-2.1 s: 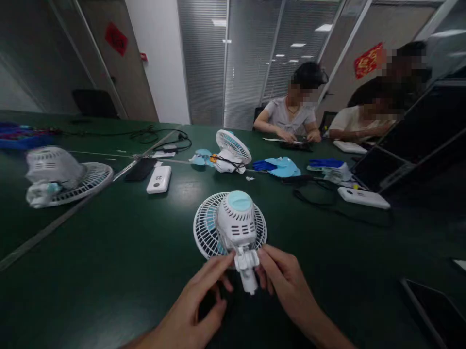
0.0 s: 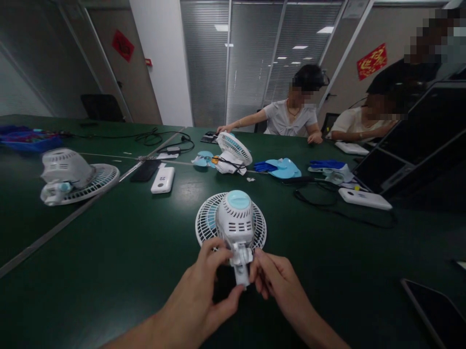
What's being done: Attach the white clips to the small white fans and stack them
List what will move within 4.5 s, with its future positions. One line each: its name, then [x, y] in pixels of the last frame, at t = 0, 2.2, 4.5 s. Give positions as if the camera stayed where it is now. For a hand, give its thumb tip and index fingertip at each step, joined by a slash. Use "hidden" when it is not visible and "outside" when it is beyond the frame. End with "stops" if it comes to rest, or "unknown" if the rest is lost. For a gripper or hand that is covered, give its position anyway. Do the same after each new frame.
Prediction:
white fan with light blue cap: [233, 221] outside outside
left hand: [234, 286]/[239, 250] [65, 196]/[40, 176] [105, 173]/[94, 169]

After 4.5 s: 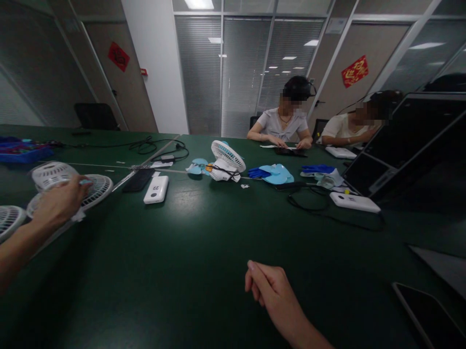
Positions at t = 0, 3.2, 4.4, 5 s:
white fan with open motor housing: [62, 186] [214, 242] stops
white plastic clip: hidden [178, 326] [210, 301] [211, 301]
left hand: [95, 186]/[84, 181] [188, 330]/[184, 304] [205, 324]/[204, 286] [206, 324]/[206, 289]
right hand: [247, 260]/[247, 294] [236, 291]/[231, 280] [231, 291]/[229, 280] [231, 299]/[233, 286]

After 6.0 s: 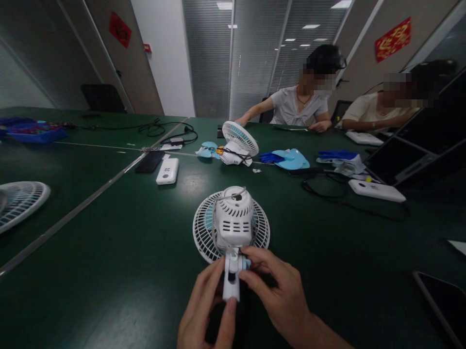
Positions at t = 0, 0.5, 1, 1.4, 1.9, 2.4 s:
right hand: [242, 273]/[241, 254] [251, 271]/[244, 258] [250, 265]/[244, 263] [248, 273]/[243, 265] [250, 275]/[245, 267] [247, 275]/[242, 263]

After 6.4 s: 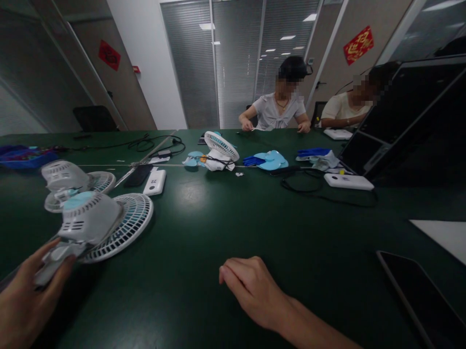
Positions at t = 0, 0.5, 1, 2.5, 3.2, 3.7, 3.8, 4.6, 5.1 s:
white fan with light blue cap: hidden hidden [88, 218] [240, 214] stops
white plastic clip: hidden hidden [72, 278] [72, 278] [218, 279] [222, 286] [222, 292] [215, 248] [223, 254]
white screw knob: hidden hidden hidden [233, 241] [242, 243] [244, 244] [244, 244] [237, 243] [238, 240]
right hand: [223, 268]/[223, 290] [224, 266]/[225, 287] [222, 268]/[224, 288] [237, 249]/[233, 246] [240, 247]/[242, 243] [242, 251]/[243, 241] [243, 252]/[244, 242] [238, 250]/[238, 239] [240, 248]/[240, 241]

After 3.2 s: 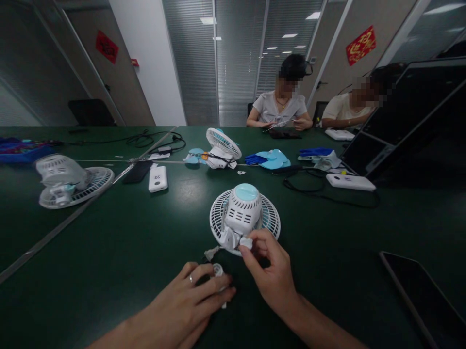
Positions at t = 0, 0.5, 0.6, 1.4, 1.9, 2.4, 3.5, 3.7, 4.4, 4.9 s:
white plastic clip: [219, 278] [223, 286] [223, 291] [216, 246] [224, 253] [230, 259] [238, 259] stops
left hand: [201, 307]/[238, 294] [224, 298]/[230, 271] [221, 301]/[233, 274] [228, 244]/[218, 235] [228, 261]/[222, 240] [227, 263]/[225, 240] [233, 267]/[230, 242] stops
right hand: [244, 247]/[246, 243] [247, 251]/[248, 241] [248, 252]/[250, 242] [242, 251]/[243, 240] [244, 248]/[246, 241] [247, 251]/[250, 246] [248, 250]/[241, 241] [241, 247]/[242, 245] [243, 249]/[248, 252] [246, 248]/[245, 249]

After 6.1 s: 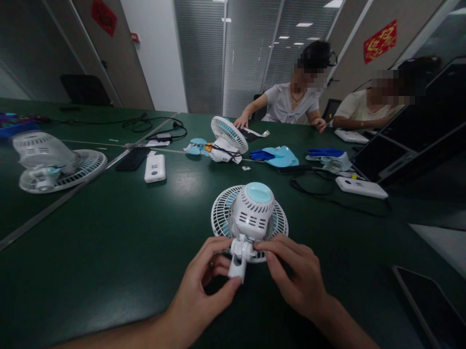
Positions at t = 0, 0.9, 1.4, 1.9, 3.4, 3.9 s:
white fan with light blue cap: [252, 213] [252, 213] [252, 212] [252, 213] hidden outside
right hand: [268, 254]/[255, 253] [256, 255]/[256, 261] [258, 259]/[251, 247] [254, 249]/[257, 266] [257, 252]/[253, 267] [256, 249]/[251, 264]

